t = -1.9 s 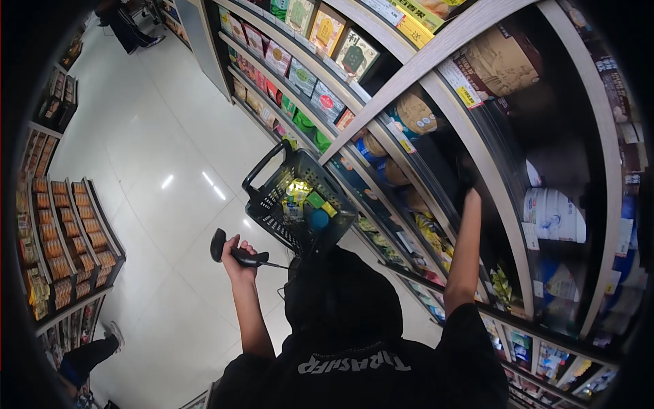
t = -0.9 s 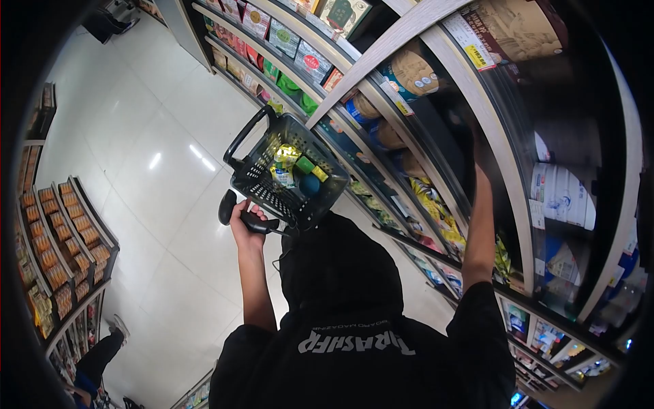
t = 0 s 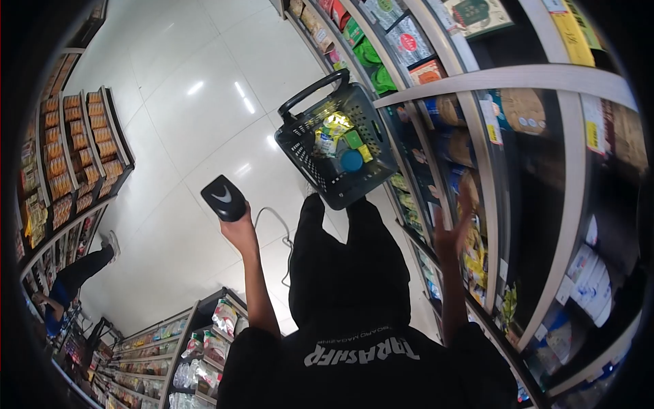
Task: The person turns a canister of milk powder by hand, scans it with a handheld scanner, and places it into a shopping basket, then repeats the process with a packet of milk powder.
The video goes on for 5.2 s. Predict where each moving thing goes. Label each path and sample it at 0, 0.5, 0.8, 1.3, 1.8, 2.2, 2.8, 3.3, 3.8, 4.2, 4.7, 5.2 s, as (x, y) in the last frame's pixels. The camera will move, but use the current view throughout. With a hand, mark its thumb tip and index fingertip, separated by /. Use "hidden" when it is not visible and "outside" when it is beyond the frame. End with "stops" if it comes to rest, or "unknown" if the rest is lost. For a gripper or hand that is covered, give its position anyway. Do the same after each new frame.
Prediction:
black handheld barcode scanner: (224, 198) (325, 220) (319, 208) (317, 208) (321, 213) (361, 161) hidden hidden (480, 396) (475, 396) (470, 390) (468, 391)
teal and tan milk powder canister: (349, 160) (349, 152) (347, 149) (348, 151) (387, 189) (425, 242) (487, 339) (506, 397) (493, 401) (487, 400) stops
left hand: (242, 203)/(238, 204) (321, 227)/(317, 220) (324, 222)/(317, 215) (319, 221)/(315, 216) (315, 231)/(311, 221) (362, 180)/(371, 179) (459, 301)/(464, 292) (487, 381)/(495, 370) (468, 396)/(478, 388) (463, 397)/(473, 386) (459, 392)/(467, 381) (458, 392)/(464, 382)
right hand: (440, 209)/(463, 188) (346, 164)/(361, 151) (339, 159)/(360, 146) (338, 163)/(357, 149) (388, 212)/(420, 193) (460, 302)/(482, 250) (512, 372)/(520, 351) outside/(502, 399) (477, 408)/(490, 400) (471, 408)/(484, 402) stops

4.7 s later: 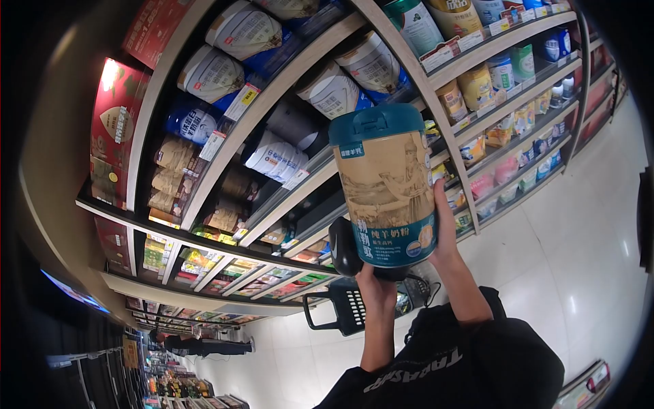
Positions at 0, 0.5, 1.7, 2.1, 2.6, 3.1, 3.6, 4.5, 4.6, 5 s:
black handheld barcode scanner: (346, 248) (348, 251) (348, 256) (350, 253) (352, 251) (351, 254) (346, 261) (328, 315) (322, 320) (333, 298)
teal and tan milk powder canister: (385, 185) (382, 191) (380, 196) (382, 195) (384, 192) (382, 193) (384, 193) (369, 206) (374, 208) (385, 214)
left hand: (370, 253)/(372, 239) (371, 255)/(375, 243) (372, 259)/(373, 246) (374, 258)/(375, 245) (374, 255)/(378, 243) (374, 257)/(376, 244) (367, 262)/(363, 248) (365, 290)/(330, 274) (368, 298)/(335, 281) (372, 294)/(344, 267)
right hand: (439, 181)/(407, 175) (436, 185)/(409, 175) (432, 187)/(406, 180) (431, 187)/(409, 179) (434, 185)/(412, 176) (433, 186)/(410, 179) (436, 191)/(406, 184) (416, 213)/(387, 203) (424, 205)/(390, 201) (447, 203)/(402, 196)

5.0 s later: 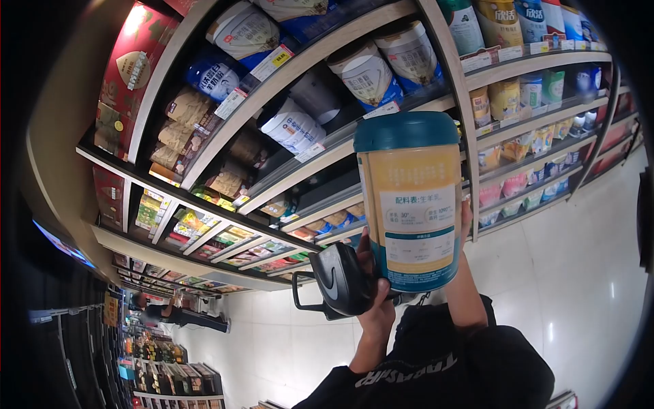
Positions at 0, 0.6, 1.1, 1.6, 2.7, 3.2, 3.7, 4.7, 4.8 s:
black handheld barcode scanner: (343, 279) (342, 269) (344, 265) (349, 253) (342, 289) (343, 291) (351, 281) (418, 308) (417, 311)
teal and tan milk powder canister: (410, 200) (409, 196) (411, 194) (417, 186) (387, 196) (400, 195) (405, 190) (433, 189) (431, 191)
left hand: (385, 280)/(359, 248) (379, 272)/(360, 244) (379, 268)/(363, 241) (370, 254)/(371, 235) (375, 269)/(340, 247) (379, 270)/(355, 249) (382, 264)/(361, 242) (437, 282)/(420, 260) (436, 285)/(418, 262)
right hand: (470, 201)/(428, 186) (467, 201)/(423, 185) (464, 200)/(427, 187) (470, 194)/(433, 179) (437, 202)/(404, 191) (448, 189)/(418, 179) (451, 186)/(423, 178) unknown

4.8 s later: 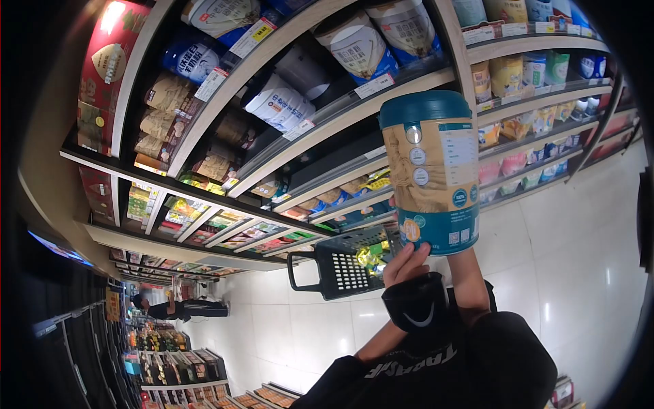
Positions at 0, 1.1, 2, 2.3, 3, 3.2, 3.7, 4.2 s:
black handheld barcode scanner: (416, 303) (403, 295) (323, 270) (284, 268) (252, 281) (251, 279) (257, 269) (256, 275)
teal and tan milk powder canister: (431, 172) (409, 173) (339, 211) (286, 235) (233, 247) (235, 253) (274, 239) (304, 171)
left hand: (437, 274)/(418, 250) (415, 313)/(406, 294) (323, 265)/(335, 245) (290, 270)/(299, 251) (247, 280)/(250, 264) (252, 276)/(254, 265) (262, 267)/(266, 262) (262, 271)/(264, 267)

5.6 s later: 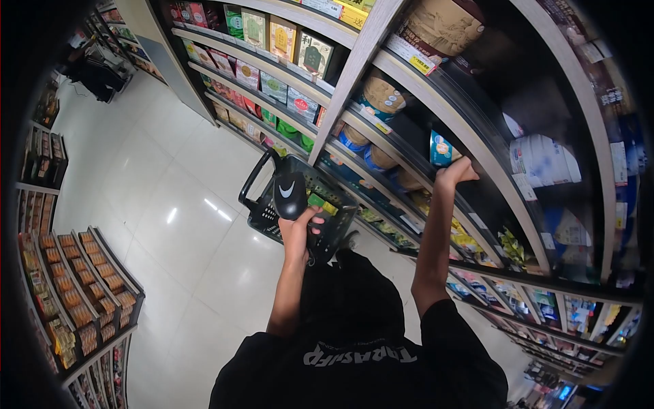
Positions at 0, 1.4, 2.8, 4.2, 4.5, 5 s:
black handheld barcode scanner: (291, 196) (308, 208) (243, 252) (294, 256) (297, 258) (289, 230)
teal and tan milk powder canister: (448, 151) (451, 158) (418, 123) stops
yellow and white Nestle milk powder packet: hidden hidden (284, 214) (296, 223) (303, 213) (349, 212)
left hand: (314, 207)/(310, 199) (328, 220)/(328, 218) (260, 256)/(260, 255) (297, 263)/(293, 260) (300, 267)/(295, 262) (303, 233)/(304, 233)
right hand: (472, 147)/(479, 157) (456, 163)/(470, 159) (370, 213)/(386, 192) (299, 219)/(303, 216) (305, 218)/(310, 216) (367, 211)/(365, 206)

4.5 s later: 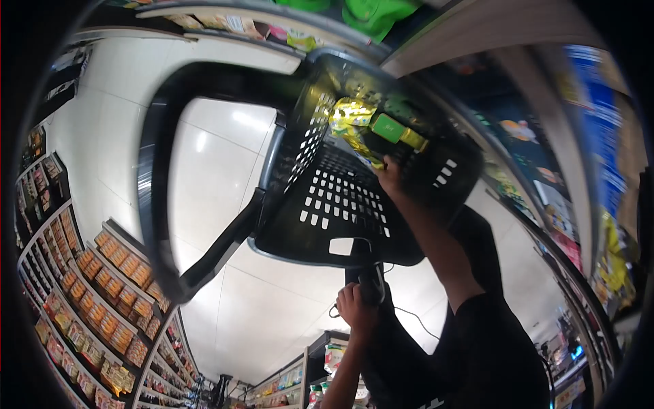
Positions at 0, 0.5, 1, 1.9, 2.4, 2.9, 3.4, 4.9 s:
black handheld barcode scanner: (365, 276) outside hidden hidden hidden hidden hidden hidden
yellow and white Nestle milk powder packet: (365, 149) (537, 349) outside outside outside outside outside outside
left hand: (370, 293)/(361, 286) outside/(396, 408) unknown
right hand: (372, 166)/(380, 163) (569, 397)/(577, 367) unknown

